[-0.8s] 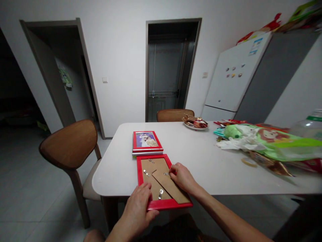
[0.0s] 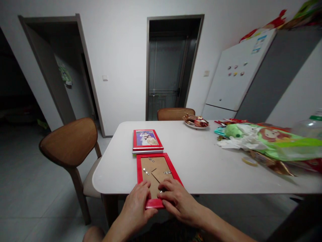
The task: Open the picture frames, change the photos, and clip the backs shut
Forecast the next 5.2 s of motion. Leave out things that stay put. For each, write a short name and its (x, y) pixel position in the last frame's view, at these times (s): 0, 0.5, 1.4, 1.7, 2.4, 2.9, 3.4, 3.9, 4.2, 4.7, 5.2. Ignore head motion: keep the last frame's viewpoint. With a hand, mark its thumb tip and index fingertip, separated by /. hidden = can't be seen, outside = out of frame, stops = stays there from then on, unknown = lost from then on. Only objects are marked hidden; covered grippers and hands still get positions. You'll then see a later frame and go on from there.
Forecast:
red picture frame with red-dress couple photo: (157, 179) (157, 179) (157, 181) (157, 181) (161, 164) (194, 158) (195, 158) (197, 161) stops
red picture frame for purple wedding photo: (147, 139) (147, 139) (147, 139) (147, 139) (147, 139) (147, 139) (147, 139) (147, 138) (148, 148) (159, 169) (153, 182)
brown backing board of red frame: hidden hidden hidden hidden hidden hidden hidden hidden hidden (159, 169) (153, 181)
purple wedding photo with cream back: (147, 138) (147, 138) (147, 138) (147, 138) (147, 138) (147, 138) (147, 138) (147, 137) (148, 148) hidden hidden
left hand: (154, 212)/(153, 193) (152, 213)/(152, 191) (151, 214)/(151, 188) (152, 218)/(152, 191) (170, 183)/(166, 175) (195, 172)/(182, 159) (192, 171)/(185, 163) (151, 158)/(150, 156) (143, 157)/(144, 155) (160, 193)/(164, 175) (167, 210)/(173, 199)
right hand: (163, 200)/(159, 202) (148, 174)/(146, 175) (151, 159)/(152, 161) (153, 158)/(153, 160) (172, 174)/(163, 171) (213, 159)/(207, 151) (207, 151)/(207, 149) (153, 153)/(152, 144) (149, 165)/(148, 160) (178, 153)/(172, 147) (169, 178)/(166, 164)

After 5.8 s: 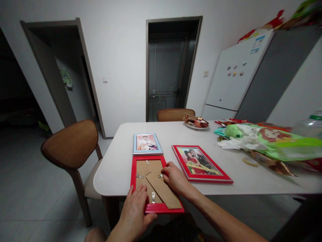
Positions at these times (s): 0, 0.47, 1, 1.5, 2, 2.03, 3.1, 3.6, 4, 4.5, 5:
brown backing board of red frame: (152, 182) (149, 183) (147, 182) (143, 183) (145, 184) (145, 184) (113, 180) (108, 183) (99, 186) stops
left hand: (152, 217)/(151, 199) (152, 216)/(150, 199) (152, 215)/(148, 198) (151, 213)/(148, 195) (151, 215)/(147, 195) (151, 215)/(147, 196) (108, 178)/(105, 170) (110, 182)/(109, 172) (142, 198)/(143, 185) (146, 197)/(146, 184) (174, 200)/(166, 173)
right hand: (164, 175)/(161, 174) (161, 173)/(159, 169) (151, 193)/(147, 193) (141, 170)/(141, 169) (146, 168)/(144, 163) (147, 169)/(145, 163) (165, 172)/(164, 165) (164, 177)/(163, 166) (165, 172)/(166, 169) (169, 174)/(167, 163) (170, 168)/(172, 157)

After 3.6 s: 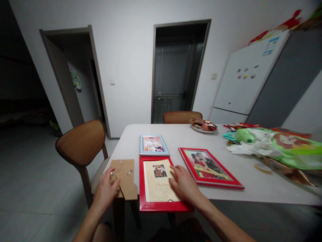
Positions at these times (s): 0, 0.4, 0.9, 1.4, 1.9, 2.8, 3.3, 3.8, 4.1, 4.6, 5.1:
purple wedding photo with cream back: (161, 180) (161, 180) (162, 180) (164, 176) (139, 176) (143, 180) (133, 163) (172, 179) (167, 178) stops
left hand: (119, 179)/(118, 169) (150, 197)/(151, 184) (154, 196)/(154, 183) (183, 201)/(174, 174) (131, 183)/(124, 169) (136, 210)/(145, 188) (130, 171)/(132, 165) (155, 187)/(150, 174) (159, 200)/(158, 184) (131, 203)/(133, 183) (117, 188)/(120, 179)
right hand: (172, 178)/(170, 167) (172, 173)/(173, 170) (177, 176)/(174, 165) (178, 169)/(180, 158) (179, 174)/(179, 164) (159, 181)/(156, 170) (150, 172)/(147, 170) (179, 170)/(173, 166) (174, 170)/(167, 165) (173, 170)/(173, 167) (128, 186)/(130, 171)

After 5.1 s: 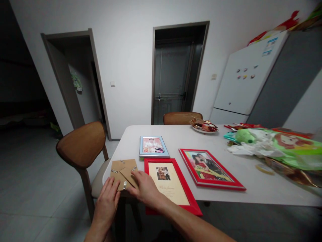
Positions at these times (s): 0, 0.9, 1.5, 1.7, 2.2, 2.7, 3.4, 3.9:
brown backing board of red frame: (123, 176) (166, 183) (165, 182) (166, 183) (164, 183) (161, 183) (164, 181) (166, 183)
left hand: (117, 190)/(120, 182) (162, 201)/(165, 195) (166, 213)/(162, 199) (166, 213)/(163, 200) (166, 215)/(161, 193) (166, 216)/(160, 193) (165, 216)/(161, 195) (165, 214)/(162, 194)
right hand: (128, 188)/(130, 173) (177, 195)/(174, 185) (174, 177)/(175, 178) (174, 178)/(176, 182) (160, 168)/(160, 169) (157, 160)/(159, 163) (155, 178)/(151, 178) (171, 203)/(166, 205)

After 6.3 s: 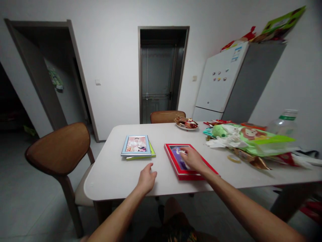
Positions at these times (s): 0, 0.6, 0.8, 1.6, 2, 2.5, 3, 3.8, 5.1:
light blue picture frame: (136, 145) (132, 152) (131, 154) (144, 186) (144, 186) (145, 186) (142, 185) (143, 185) (146, 184)
pink wedding photo bundle with cream card: (136, 144) (132, 151) (132, 153) hidden hidden hidden hidden hidden hidden
left hand: (155, 172)/(153, 163) (131, 161)/(133, 160) (129, 164)/(130, 160) (151, 210)/(158, 201) (148, 217)/(153, 200) (138, 217)/(141, 201) (138, 217)/(140, 201) (137, 217)/(140, 197) (141, 219)/(144, 202)
right hand: (179, 154)/(177, 150) (139, 167)/(138, 164) (137, 170)/(135, 164) (161, 181)/(158, 171) (161, 181)/(156, 174) (156, 178)/(153, 174) (147, 201)/(143, 203) (131, 181)/(131, 181) (150, 187)/(145, 178)

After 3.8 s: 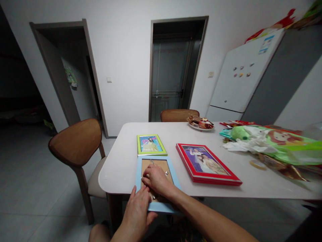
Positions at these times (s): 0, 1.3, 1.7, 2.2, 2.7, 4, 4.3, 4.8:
light blue picture frame: (156, 183) (159, 182) (162, 186) (161, 181) hidden (162, 182) stops
brown backing board of blue frame: (156, 181) (157, 180) (153, 174) (122, 178) (119, 178) stops
pink wedding photo bundle with cream card: hidden hidden hidden (159, 178) (160, 174) (141, 177) (142, 168) (164, 162)
left hand: (150, 213)/(153, 194) (154, 215)/(157, 200) (145, 179)/(141, 169) (114, 177)/(112, 172) (150, 189)/(149, 172) (130, 180)/(125, 172) (134, 174)/(133, 168) (165, 195)/(169, 176)
right hand: (143, 178)/(143, 178) (163, 185)/(158, 176) (158, 178)/(153, 168) (174, 175)/(172, 163) unknown

